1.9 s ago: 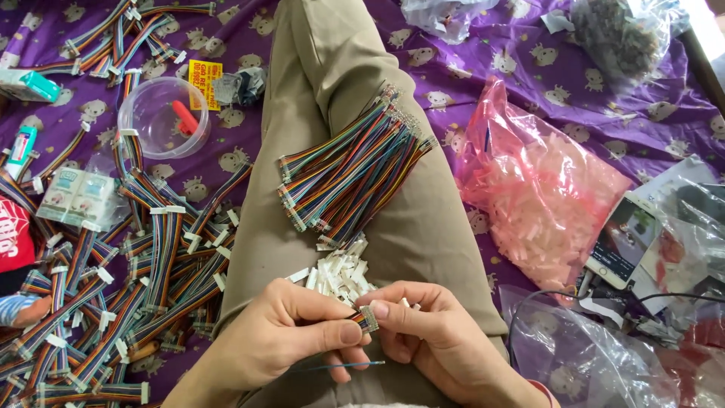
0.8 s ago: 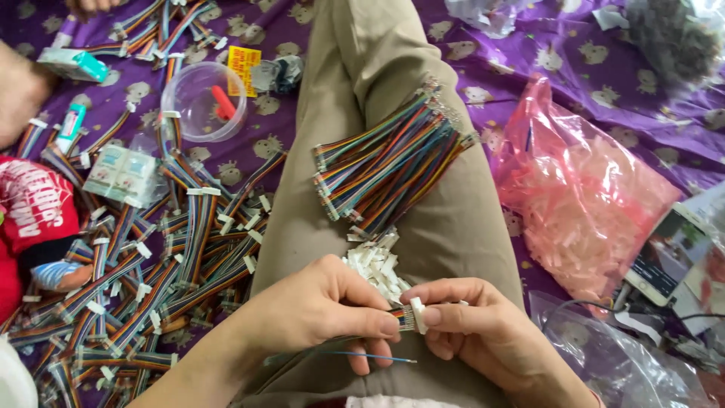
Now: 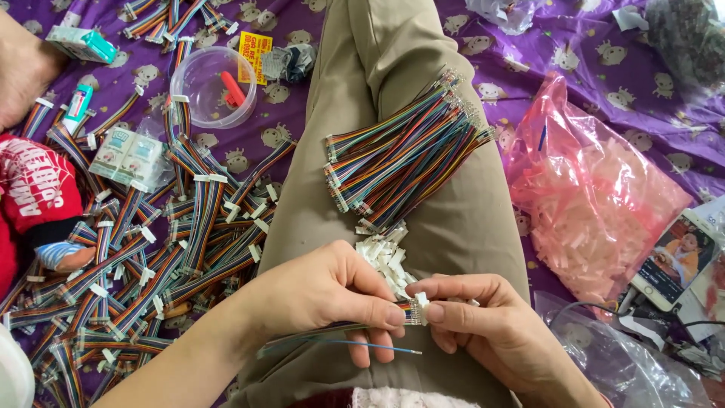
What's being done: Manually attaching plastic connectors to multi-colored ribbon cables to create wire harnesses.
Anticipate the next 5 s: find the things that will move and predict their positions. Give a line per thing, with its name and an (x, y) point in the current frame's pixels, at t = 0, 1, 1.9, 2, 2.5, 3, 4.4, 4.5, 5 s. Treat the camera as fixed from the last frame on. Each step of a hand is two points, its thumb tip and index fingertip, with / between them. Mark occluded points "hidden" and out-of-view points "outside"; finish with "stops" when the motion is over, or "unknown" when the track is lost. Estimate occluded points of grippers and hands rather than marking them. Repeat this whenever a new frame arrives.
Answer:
rainbow ribbon cable: (401, 314) (393, 315) (392, 309) (392, 308) (390, 304) (378, 310) (381, 305) (379, 304) (376, 296)
white plastic connector: (423, 307) (418, 313) (412, 307) (412, 306) (413, 300) (414, 302) (413, 300) stops
handful of white plastic connectors: (472, 304) (468, 308) (456, 305) (456, 304) (460, 305) (457, 303) stops
left hand: (397, 324)/(393, 340) (390, 328)/(382, 342) (388, 328)/(381, 341) (388, 325)/(380, 341) (387, 315)/(381, 331) (381, 302)/(387, 309) (386, 288)/(377, 293) (392, 295)/(380, 301) (391, 288)/(380, 299)
right hand: (436, 312)/(414, 294) (428, 318)/(409, 299) (424, 311)/(409, 298) (425, 310)/(408, 298) (422, 311)/(409, 293) (425, 308)/(410, 294) (424, 306)/(411, 293) stops

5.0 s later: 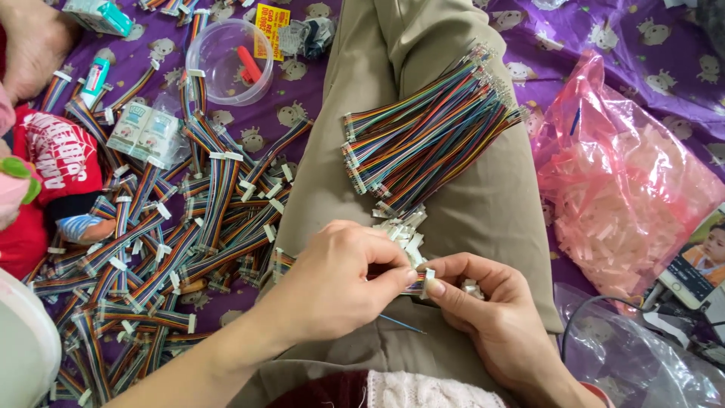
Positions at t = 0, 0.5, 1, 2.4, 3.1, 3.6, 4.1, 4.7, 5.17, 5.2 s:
rainbow ribbon cable: (391, 283) (390, 290) (389, 290) (391, 273) (400, 272) (447, 267) (470, 247) (415, 251) stops
white plastic connector: (428, 283) (422, 288) (421, 290) (428, 275) (427, 276) (425, 261) (445, 253) stops
left hand: (407, 276)/(395, 286) (399, 280)/(392, 286) (391, 273)/(390, 278) (403, 284)/(395, 286) (408, 282)/(398, 289) (421, 282)/(417, 277) (432, 290)/(441, 273) (419, 280)/(416, 273) stops
right hand: (436, 290)/(426, 278) (433, 294)/(422, 283) (431, 295)/(420, 284) (438, 283)/(427, 272) (436, 283)/(426, 270) (443, 272)/(428, 259) (462, 255)/(449, 256) (451, 258)/(444, 266) stops

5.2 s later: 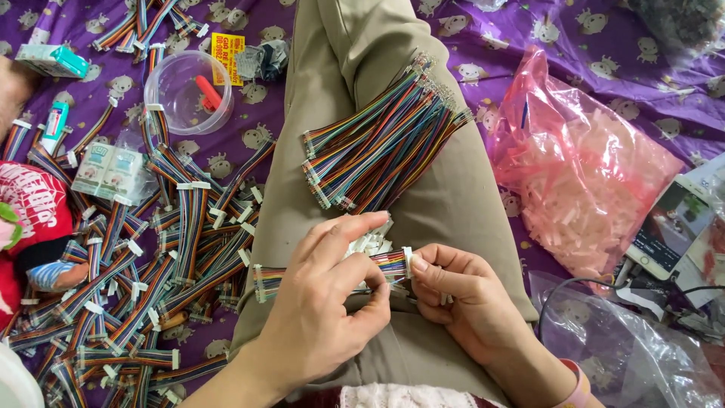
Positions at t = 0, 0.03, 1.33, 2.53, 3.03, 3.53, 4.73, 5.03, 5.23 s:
rainbow ribbon cable: (346, 273) (346, 273) (112, 15) (112, 15) (112, 15) (112, 15) hidden hidden hidden
white plastic connector: (408, 262) (408, 262) (127, 37) hidden hidden hidden hidden hidden hidden
rainbow ribbon cable: hidden hidden hidden (405, 252) (399, 211) (384, 208) (332, 235) (282, 312) (324, 327)
left hand: (383, 290)/(376, 287) (384, 291)/(377, 287) (342, 200)/(310, 143) (350, 218)/(364, 216) (386, 272)/(394, 293) (397, 287)/(418, 270) (270, 156)/(310, 144) (328, 234)/(363, 229) (382, 284)/(393, 301)
right hand: (420, 262)/(415, 271) (420, 261)/(414, 270) (418, 263)/(406, 260) (430, 322)/(427, 327) (413, 283)/(400, 290) (404, 294)/(401, 321) (380, 323)/(358, 324) (423, 276)/(397, 274) (410, 247)/(389, 230)

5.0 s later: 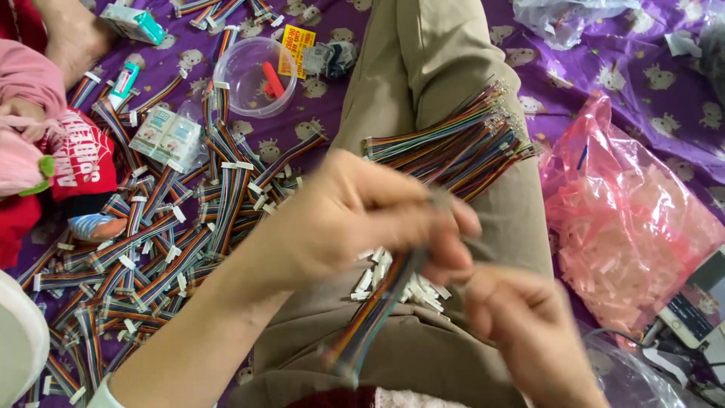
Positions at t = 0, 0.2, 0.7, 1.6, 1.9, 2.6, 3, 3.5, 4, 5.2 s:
rainbow ribbon cable: (383, 295) (397, 318) (395, 324) (385, 329) (422, 295) (428, 262) (418, 303) (426, 312) (390, 318) (420, 310)
white plastic connector: hidden hidden hidden hidden hidden (467, 265) (454, 288) (453, 310) (445, 311) (438, 308)
handful of white plastic connectors: hidden hidden (524, 274) hidden hidden (481, 291) (475, 325) (472, 344) hidden (478, 311)
left hand: (443, 229)/(471, 231) (472, 287)/(476, 306) (469, 290)/(476, 302) (459, 297)/(464, 308) (462, 284)/(459, 301) (436, 269)/(432, 295) (426, 311)/(421, 326) (433, 322)/(429, 334) (421, 322)/(413, 340) (409, 321)/(398, 339)
right hand: (482, 290)/(454, 283) (488, 258)/(467, 238) (485, 261)/(471, 259) (476, 263)/(449, 255) (482, 251)/(466, 252) (484, 247)/(449, 215) (458, 295)/(438, 258) (455, 309)/(429, 299) (460, 315)/(437, 297) (452, 316)/(434, 291)

